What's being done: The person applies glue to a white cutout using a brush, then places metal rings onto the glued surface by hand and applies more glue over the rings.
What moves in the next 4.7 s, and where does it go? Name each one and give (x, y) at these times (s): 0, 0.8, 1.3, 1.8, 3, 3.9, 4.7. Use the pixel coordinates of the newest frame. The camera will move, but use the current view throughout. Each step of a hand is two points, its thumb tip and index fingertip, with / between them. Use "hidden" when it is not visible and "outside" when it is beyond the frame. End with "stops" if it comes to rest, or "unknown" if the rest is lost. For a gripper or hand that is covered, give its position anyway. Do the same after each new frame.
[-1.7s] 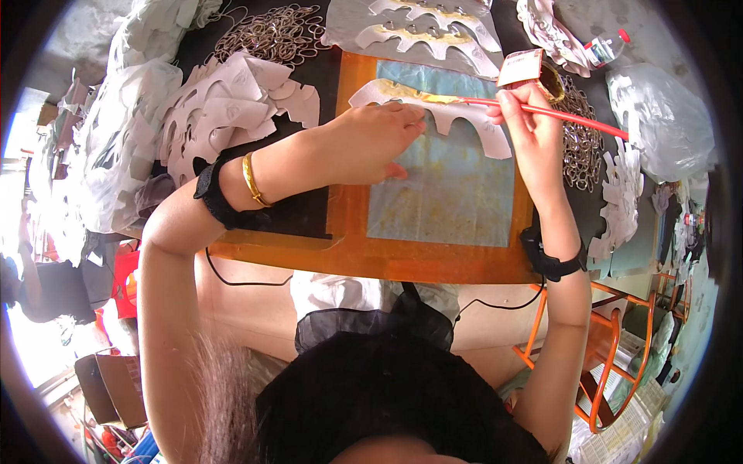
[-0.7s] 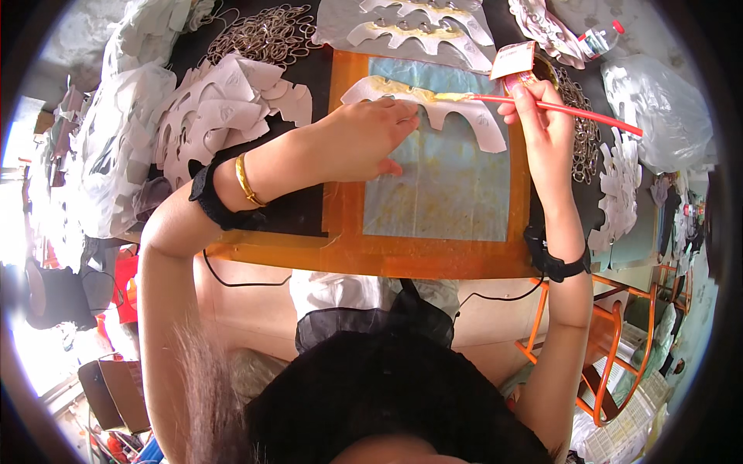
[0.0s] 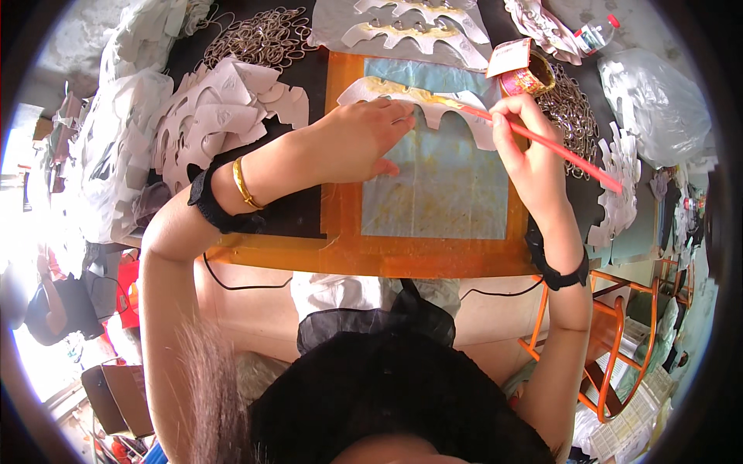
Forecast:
red-handled glue brush: (532, 136) (498, 175) (514, 173) (499, 175) (509, 180) (511, 186) (502, 164)
left hand: (392, 167)/(410, 122) (391, 166)/(410, 121) (392, 168)/(411, 122) (392, 165)/(412, 119) (390, 167)/(413, 118) (392, 170)/(427, 120) (402, 175)/(426, 122)
right hand: (496, 117)/(501, 120) (480, 148)/(483, 143) (484, 142)/(493, 140) (474, 142)/(481, 138) (481, 147)/(491, 147) (486, 148)/(493, 149) (468, 136)/(479, 138)

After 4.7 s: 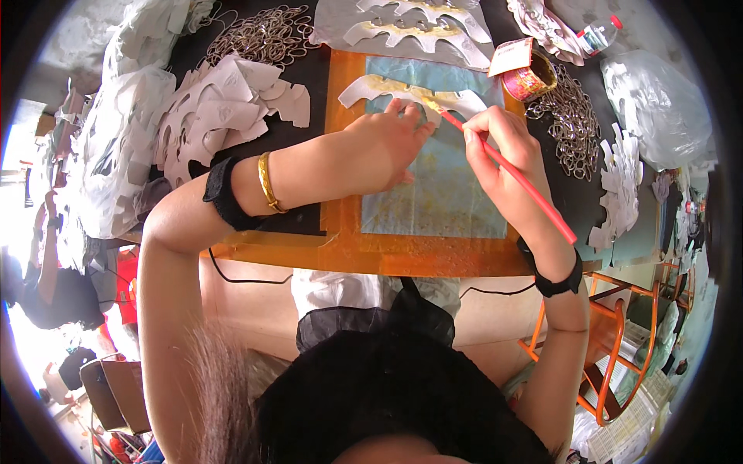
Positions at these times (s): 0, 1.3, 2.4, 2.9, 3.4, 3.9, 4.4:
red-handled glue brush: (503, 162) (496, 146) (504, 128) (564, 141) (527, 168) (523, 166) (520, 161)
left hand: (403, 173)/(427, 121) (405, 174)/(429, 123) (407, 176)/(431, 125) (397, 169)/(417, 125) (425, 175)/(435, 133) unknown
right hand: (468, 135)/(479, 136) (455, 123)/(465, 122) (467, 111)/(475, 116) (540, 119)/(541, 126) (502, 143)/(508, 142) (491, 141)/(499, 140) (488, 133)/(498, 133)

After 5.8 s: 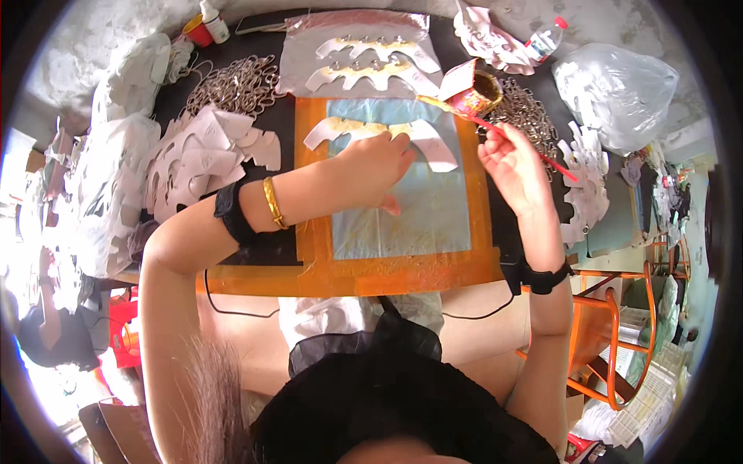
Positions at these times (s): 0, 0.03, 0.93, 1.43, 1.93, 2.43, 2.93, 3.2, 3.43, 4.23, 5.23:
red-handled glue brush: (499, 131) (499, 130) (551, 106) (538, 126) (544, 126) (547, 119) (583, 98) (553, 141) (501, 172) (493, 165) (500, 155)
right hand: (510, 126)/(501, 127) (509, 126)/(501, 128) (554, 96)/(544, 96) (544, 125)/(536, 119) (542, 133)/(544, 125) (555, 120)/(548, 116) (591, 104)/(580, 93) (537, 130)/(528, 116) (480, 159)/(478, 152) (467, 154)/(466, 151) (473, 146)/(472, 145)

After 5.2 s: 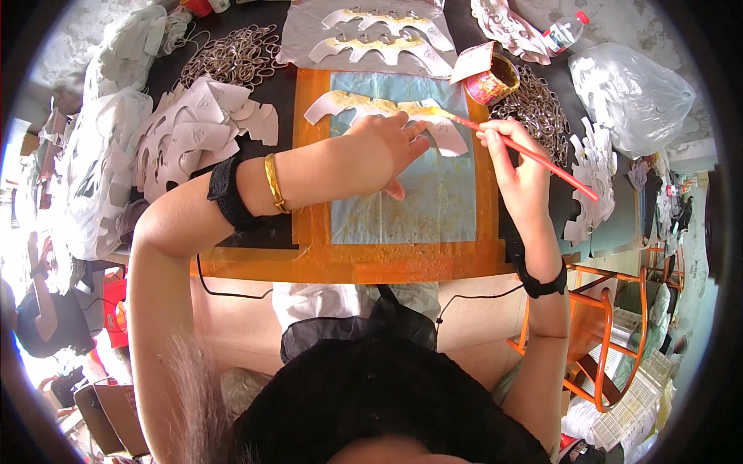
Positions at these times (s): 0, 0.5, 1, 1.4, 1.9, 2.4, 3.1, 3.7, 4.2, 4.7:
red-handled glue brush: (515, 146) (513, 137) (509, 141) (512, 137) (510, 141) (511, 140) (513, 134) (492, 157) (490, 152) (500, 147)
right hand: (488, 134)/(487, 132) (484, 124)/(482, 122) (480, 129)/(476, 128) (485, 125)/(481, 121) (483, 128)/(482, 125) (486, 127)/(483, 125) (484, 121)/(478, 121) (468, 137)/(464, 133) (463, 137)/(459, 132) (474, 138)/(472, 137)

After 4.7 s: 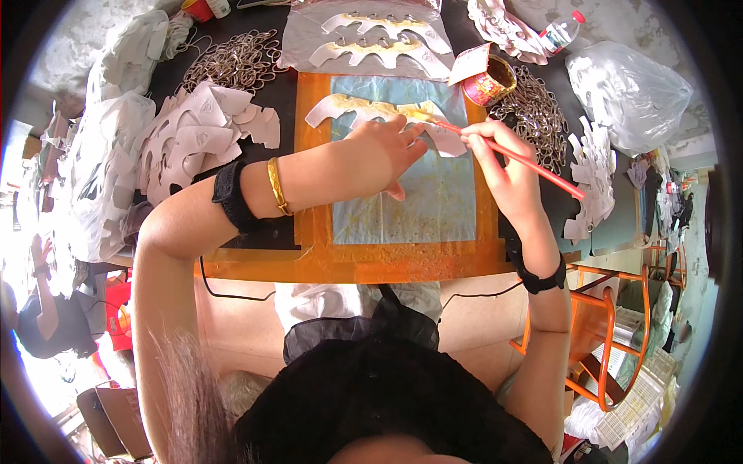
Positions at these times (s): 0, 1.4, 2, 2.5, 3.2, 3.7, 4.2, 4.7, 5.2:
red-handled glue brush: (498, 147) (507, 150) (494, 174) (465, 179) (456, 169) (460, 163) (461, 160) (466, 166) (454, 158)
left hand: (393, 197)/(413, 147) (392, 193)/(409, 146) (400, 196)/(409, 155) (405, 198)/(412, 152) (403, 207)/(414, 155) stops
right hand: (472, 138)/(470, 138) (479, 131)/(479, 131) (467, 152)/(467, 148) (441, 163)/(439, 157) (428, 149)/(426, 145) (433, 145)/(431, 138) (433, 141)/(425, 135) (435, 150)/(429, 140) (429, 145)/(422, 136)

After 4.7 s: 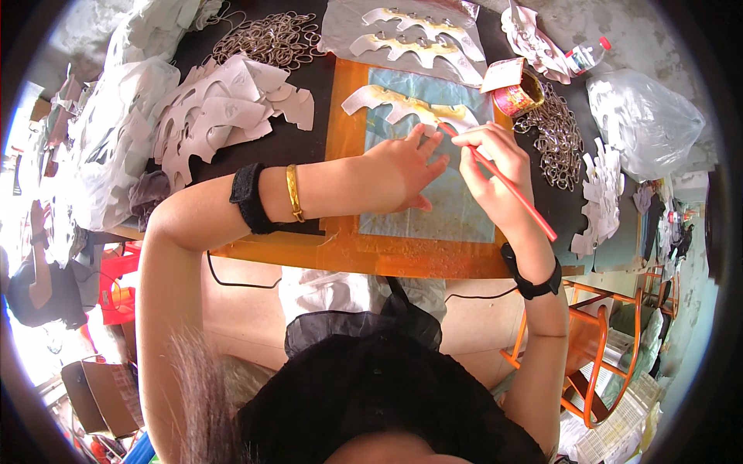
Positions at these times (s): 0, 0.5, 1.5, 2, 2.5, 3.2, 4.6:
red-handled glue brush: (496, 171) (485, 162) (493, 172) (500, 168) (474, 159) (499, 156) (473, 73)
white notched cutout: (418, 109) (417, 109) (418, 109) (418, 110) (419, 109) (417, 107) (407, 69)
left hand: (424, 207)/(442, 155) (424, 207)/(442, 156) (423, 209)/(440, 158) (421, 201)/(438, 155) (393, 176)/(395, 131) (388, 176)/(392, 128) (353, 61)/(338, 56)
right hand: (467, 152)/(464, 142) (462, 147)/(458, 137) (466, 152)/(464, 143) (473, 150)/(471, 144) (450, 143)/(447, 136) (474, 141)/(472, 137) (462, 87)/(462, 86)

